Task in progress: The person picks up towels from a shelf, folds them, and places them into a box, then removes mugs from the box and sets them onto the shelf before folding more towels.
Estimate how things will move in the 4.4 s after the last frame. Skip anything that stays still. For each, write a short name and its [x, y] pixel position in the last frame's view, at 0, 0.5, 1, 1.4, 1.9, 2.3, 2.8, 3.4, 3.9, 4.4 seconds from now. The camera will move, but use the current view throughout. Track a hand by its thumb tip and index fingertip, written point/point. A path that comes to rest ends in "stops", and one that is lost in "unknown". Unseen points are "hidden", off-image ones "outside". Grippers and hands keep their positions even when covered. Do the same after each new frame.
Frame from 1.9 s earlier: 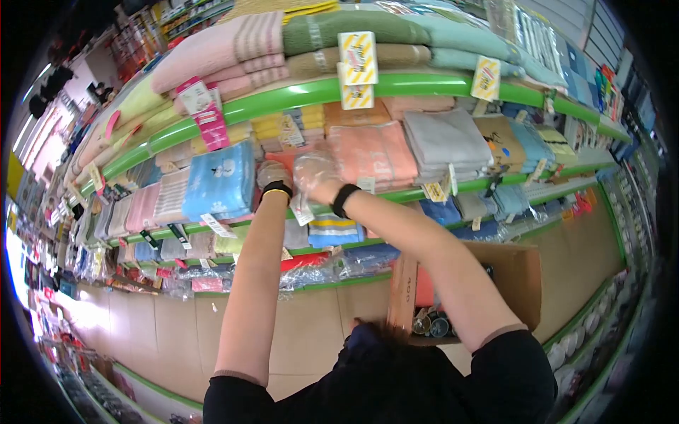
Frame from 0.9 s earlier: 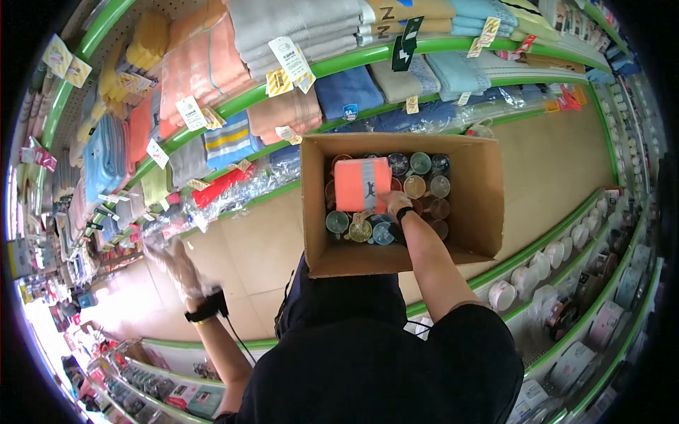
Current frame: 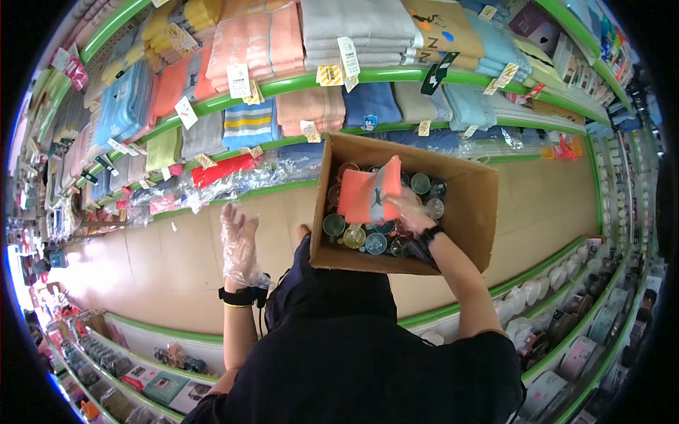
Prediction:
coral towel with gray cat stripe: [370, 193] [336, 196] [176, 130] [188, 71] [203, 73] [179, 79] stops
left hand: [251, 219]/[227, 205] [280, 210]/[295, 185] [136, 154]/[138, 122] [160, 74]/[158, 68] [182, 78]/[175, 76] [166, 71]/[164, 64] [214, 216]/[204, 197] [216, 265]/[200, 257] [225, 262]/[211, 252] [229, 247]/[218, 233]
right hand: [384, 198]/[383, 195] [360, 218]/[359, 179] [189, 134]/[189, 98] [204, 56]/[206, 56] [196, 56]/[198, 52] [174, 49]/[178, 40] [388, 192]/[395, 193] [382, 224]/[378, 206] [379, 221]/[380, 208] [376, 212]/[372, 192]

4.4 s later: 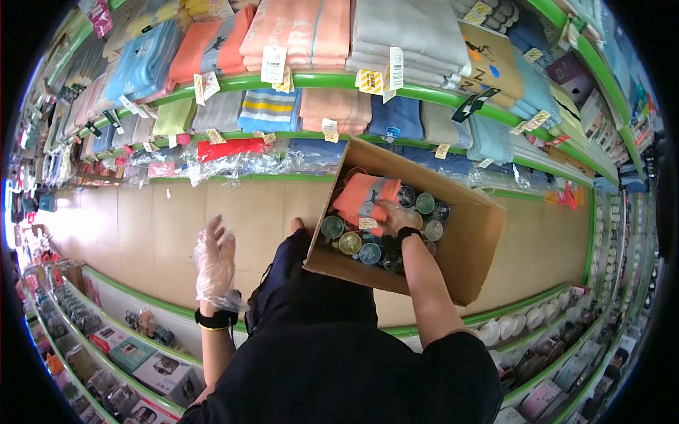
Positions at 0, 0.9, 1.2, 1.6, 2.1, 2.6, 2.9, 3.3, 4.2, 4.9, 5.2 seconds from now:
coral towel with gray cat stripe: [366, 201] [333, 222] [269, 209] [199, 85] [229, 39] [233, 40] [220, 43] stops
left hand: [229, 237]/[219, 219] [290, 226]/[295, 184] [226, 213]/[228, 179] [148, 73]/[154, 68] [195, 38]/[193, 41] [197, 36]/[194, 29] [197, 39]/[195, 34] [196, 42]/[196, 41] [228, 231]/[225, 223] [237, 252]/[233, 247] [237, 249]/[235, 245]
right hand: [379, 224]/[379, 204] [370, 259]/[377, 215] [295, 233]/[295, 167] [211, 50]/[229, 34] [234, 11]/[250, 9] [232, 11]/[245, 5] [217, 24]/[233, 3] [217, 62]/[224, 35] [370, 210]/[374, 217] [368, 214]/[368, 219] [369, 215]/[367, 221]

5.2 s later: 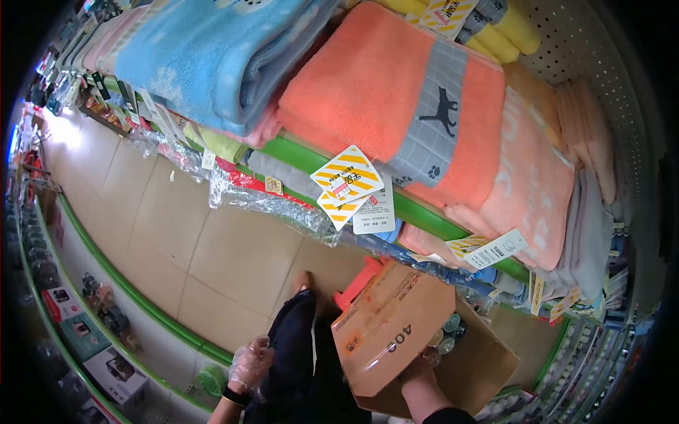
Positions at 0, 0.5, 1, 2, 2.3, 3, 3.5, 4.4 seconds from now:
coral towel with gray cat stripe: hidden hidden [443, 349] [358, 380] [364, 375] [352, 389] [350, 389] [355, 383]
left hand: [270, 353]/[265, 342] [266, 346]/[263, 336] [290, 347]/[287, 332] [310, 402]/[326, 360] [312, 403]/[326, 357] [295, 368]/[298, 357] [289, 354]/[283, 332] [301, 402]/[321, 360]
right hand: [405, 328]/[398, 328] [408, 331]/[400, 330] [457, 362]/[451, 358] [393, 420]/[398, 371] [389, 401]/[403, 357] [384, 409]/[414, 378] [391, 403]/[415, 395] [459, 391]/[419, 365]

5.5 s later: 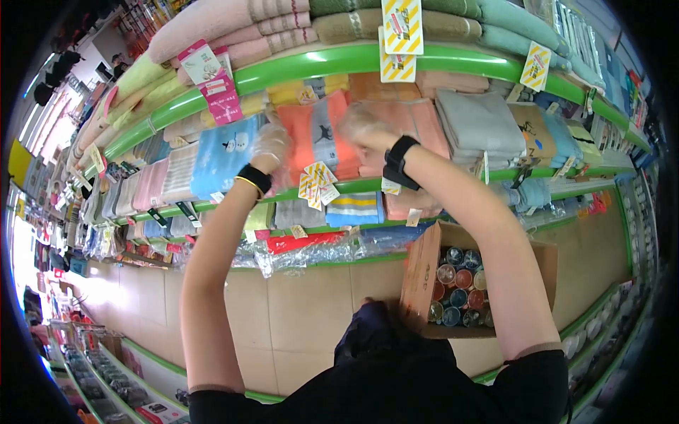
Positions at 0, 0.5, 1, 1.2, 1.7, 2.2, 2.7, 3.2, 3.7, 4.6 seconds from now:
open cardboard box of mugs: [475, 284] [475, 284] [475, 284] [475, 284] [480, 289] [469, 306] [365, 371] [327, 349] [343, 318] [330, 308]
left hand: [288, 135]/[271, 115] [285, 145]/[284, 143] [303, 150]/[300, 129] [383, 257]/[373, 235] [439, 289]/[421, 291] [404, 353]/[401, 347] outside [289, 393]/[287, 398] [294, 336]/[290, 341] [330, 342]/[314, 342]
right hand: [356, 134]/[347, 129] [339, 140]/[340, 133] [332, 170]/[343, 160] [457, 197]/[476, 166] [548, 297]/[552, 302] [548, 304]/[552, 305] [438, 334]/[440, 332] [377, 316]/[384, 317] [397, 305]/[402, 308] [385, 296]/[395, 303]

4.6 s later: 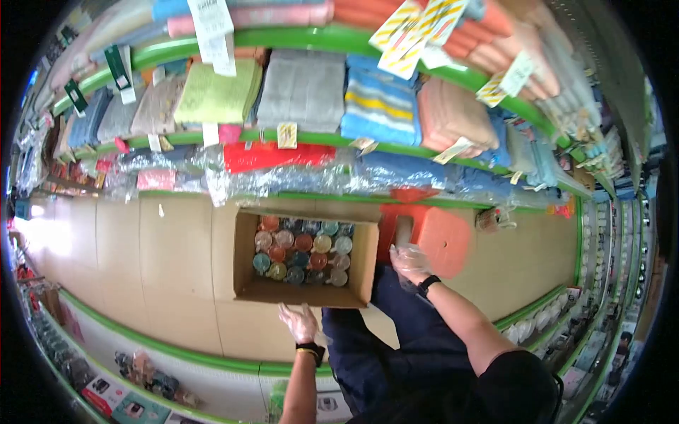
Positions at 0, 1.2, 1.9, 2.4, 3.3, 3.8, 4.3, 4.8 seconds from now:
open cardboard box of mugs: [306, 257] [306, 262] [336, 261] [341, 260] [352, 274] stops
pale peach towel: [458, 112] [458, 112] [458, 112] [458, 112] [458, 112] [459, 109] [480, 182] [424, 291]
left hand: [306, 305]/[281, 304] [340, 285]/[340, 283] [418, 307]/[406, 321] [418, 296]/[403, 308] [428, 247]/[406, 253] [439, 240]/[418, 242] [458, 234]/[473, 207] [437, 313]/[413, 299]
right hand: [393, 249]/[401, 258] [369, 262]/[364, 249] [386, 253]/[384, 252] [392, 255]/[391, 253] [478, 155]/[482, 130] [481, 139]/[480, 120] [511, 192]/[518, 190] [459, 272]/[454, 282]

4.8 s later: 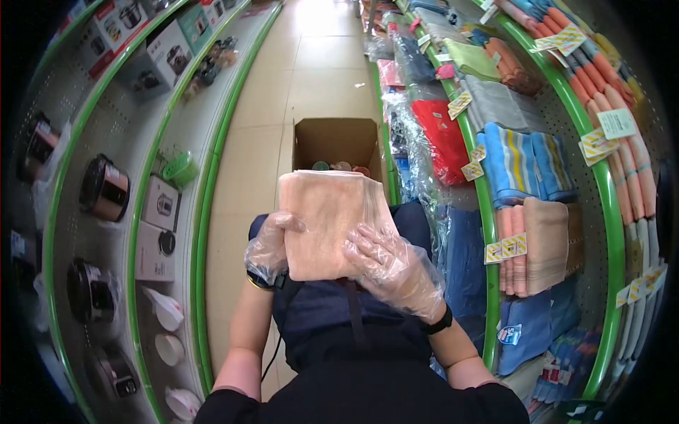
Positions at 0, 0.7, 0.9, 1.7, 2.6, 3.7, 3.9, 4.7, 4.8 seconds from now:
pale peach towel: [334, 225] [356, 251] [362, 249] [353, 247] [350, 250] [348, 260] [353, 261] [381, 252] [382, 251]
left hand: [303, 225]/[326, 203] [349, 249]/[335, 211] [341, 255]/[318, 216] [326, 247]/[321, 234] [348, 266]/[334, 238] [307, 234]/[313, 232] [313, 247]/[328, 243] [345, 254]/[351, 233] [346, 253]/[353, 233]
right hand: [366, 273]/[354, 251] [377, 256]/[376, 228] [380, 260]/[379, 232] [385, 259]/[398, 224] [376, 247]/[371, 239] [371, 259]/[363, 236] [382, 260]/[374, 237] [410, 251]/[420, 230] [413, 252]/[425, 231]

